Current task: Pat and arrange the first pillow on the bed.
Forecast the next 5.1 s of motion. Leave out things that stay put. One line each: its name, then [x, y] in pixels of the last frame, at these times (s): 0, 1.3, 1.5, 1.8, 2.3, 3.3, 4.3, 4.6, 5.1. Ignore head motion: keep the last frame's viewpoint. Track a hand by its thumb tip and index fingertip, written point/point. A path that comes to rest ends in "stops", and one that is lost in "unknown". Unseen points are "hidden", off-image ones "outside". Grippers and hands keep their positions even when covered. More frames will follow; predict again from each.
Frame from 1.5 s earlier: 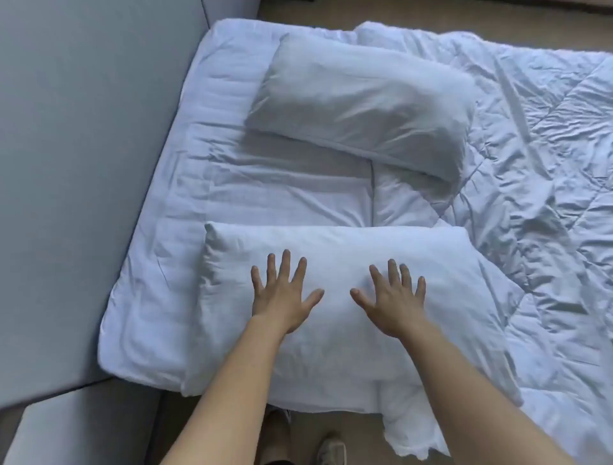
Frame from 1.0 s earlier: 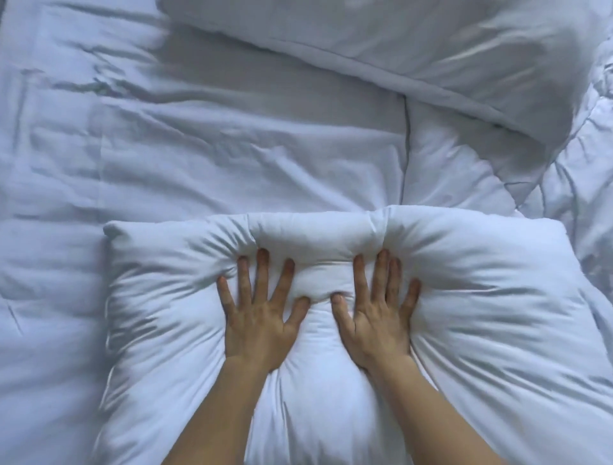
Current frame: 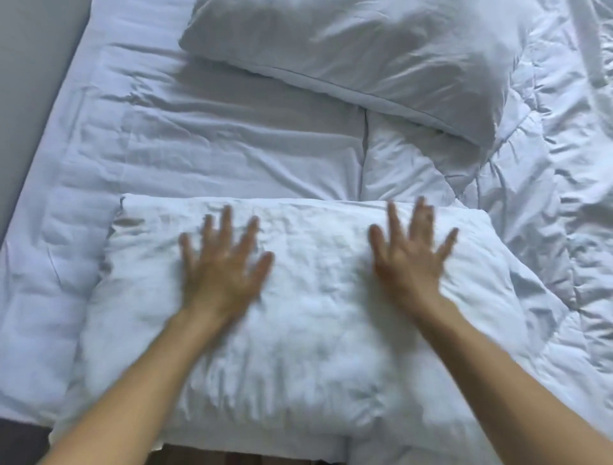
white pillow: [302, 312] [287, 355] [297, 337] [310, 318] [310, 304] [312, 324] [305, 311] [297, 311] outside
left hand: [268, 255]/[252, 219] [200, 402]/[168, 350] [272, 322]/[266, 281] [275, 299]/[270, 268] [210, 225]/[202, 200] [207, 342]/[201, 298] [203, 207]/[205, 214] [165, 201]/[154, 215] outside
right hand: [374, 229]/[391, 203] [339, 390]/[371, 343] [282, 315]/[296, 274] [288, 297]/[299, 265] [343, 223]/[358, 203] [373, 326]/[390, 283] [368, 208]/[372, 216] [400, 210]/[421, 223] [572, 306]/outside

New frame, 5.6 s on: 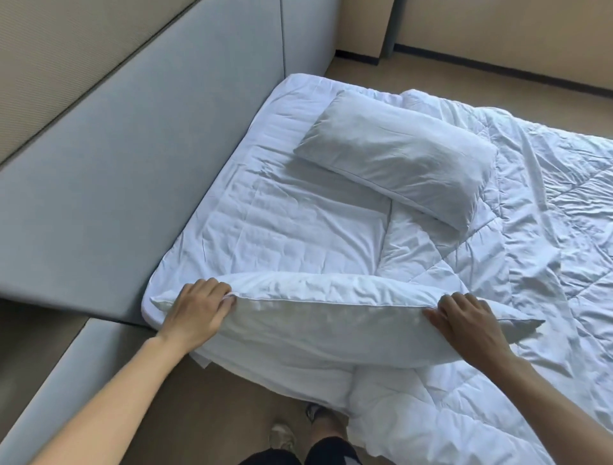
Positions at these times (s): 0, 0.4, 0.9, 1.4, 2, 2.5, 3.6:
white pillow: [340, 321] [341, 290] [231, 256] [159, 204] [143, 203] [154, 189] [152, 200]
left hand: [229, 298]/[223, 300] [221, 253]/[200, 261] [47, 279]/[23, 305] [1, 257]/outside [39, 244]/[42, 277] [55, 233]/[47, 257] [4, 298]/[17, 314]
right hand: [431, 309]/[451, 318] [432, 261]/[465, 267] [329, 178]/[361, 157] [203, 103]/[235, 86] [179, 133]/[187, 126] [178, 117]/[190, 113] [207, 115]/[201, 121]

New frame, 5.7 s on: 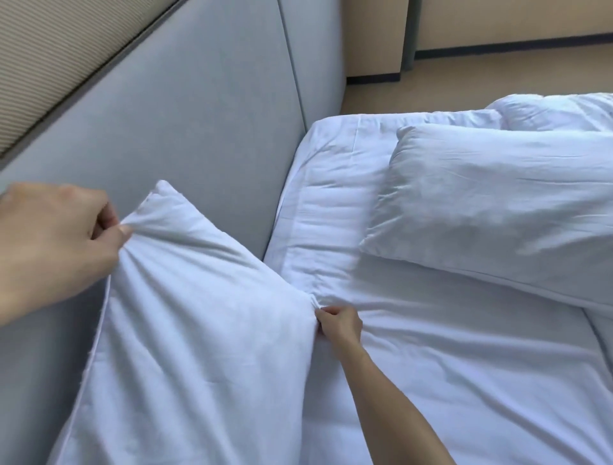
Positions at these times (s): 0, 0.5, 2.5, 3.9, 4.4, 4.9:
white pillow: [196, 364] [198, 367] outside outside hidden outside
left hand: [119, 234]/[111, 235] [123, 228]/[101, 236] outside unknown
right hand: [318, 316]/[314, 319] [322, 316]/[319, 316] outside outside outside [162, 360]/[143, 372]

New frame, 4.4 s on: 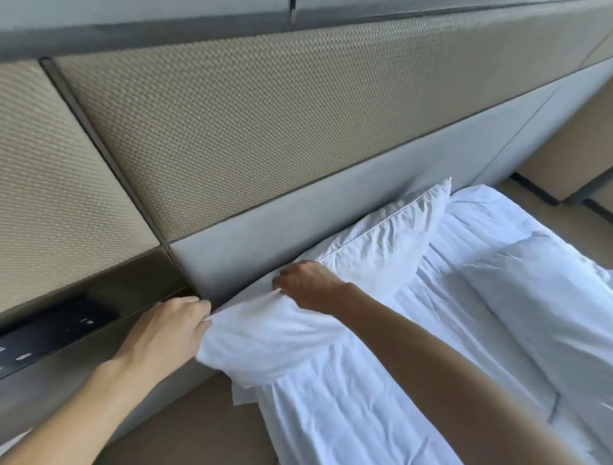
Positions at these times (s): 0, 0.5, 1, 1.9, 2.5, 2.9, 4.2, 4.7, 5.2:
white pillow: [330, 283] [324, 302] [326, 299] [324, 267] stops
left hand: [207, 317]/[189, 330] [200, 331]/[190, 333] [190, 328]/[196, 335] outside/[437, 430] unknown
right hand: [289, 285]/[280, 284] [412, 220]/[396, 219] [433, 195]/[418, 194] outside unknown

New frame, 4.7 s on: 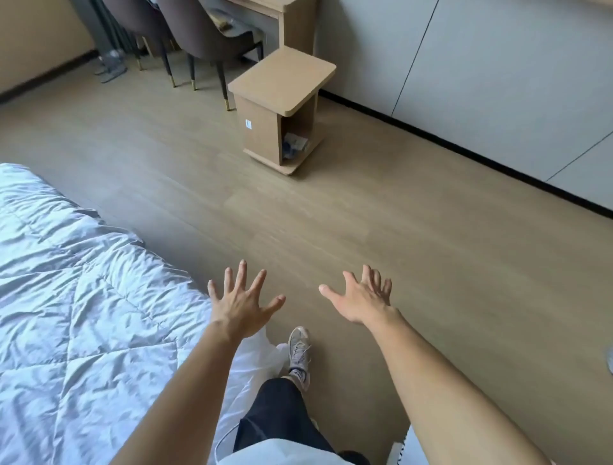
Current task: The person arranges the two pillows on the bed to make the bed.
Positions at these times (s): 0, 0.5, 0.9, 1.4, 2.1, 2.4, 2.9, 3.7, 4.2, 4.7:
left hand: [284, 295]/[262, 267] [244, 186]/[223, 183] [194, 135]/[172, 139] [117, 84]/[95, 96] outside outside outside outside outside outside
right hand: [323, 285]/[346, 277] [266, 170]/[286, 169] [213, 124]/[228, 123] [132, 71]/[146, 75] outside/[2, 46] outside outside outside outside outside

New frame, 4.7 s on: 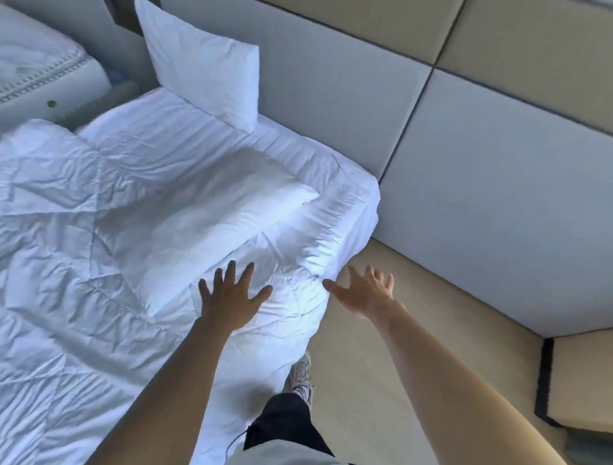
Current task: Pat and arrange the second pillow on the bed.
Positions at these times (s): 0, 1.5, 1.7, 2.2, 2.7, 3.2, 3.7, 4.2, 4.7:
white pillow: [203, 222] [211, 211] [209, 206] [207, 209] [208, 208] [219, 217] [218, 210] [216, 216] [217, 219]
left hand: [268, 286]/[250, 263] [199, 215]/[182, 211] [203, 200]/[188, 187] [175, 188]/[163, 185] [146, 217]/[126, 219] [208, 238]/[193, 229] [171, 273]/[150, 272] [182, 199]/[171, 194] [145, 198]/[141, 202]
right hand: [325, 281]/[347, 271] [208, 202]/[210, 189] [169, 190]/[166, 187] [197, 172]/[196, 172] [232, 167]/[237, 161] [220, 227]/[218, 214] [275, 196]/[280, 185] [190, 193]/[185, 188] [214, 167]/[221, 170]

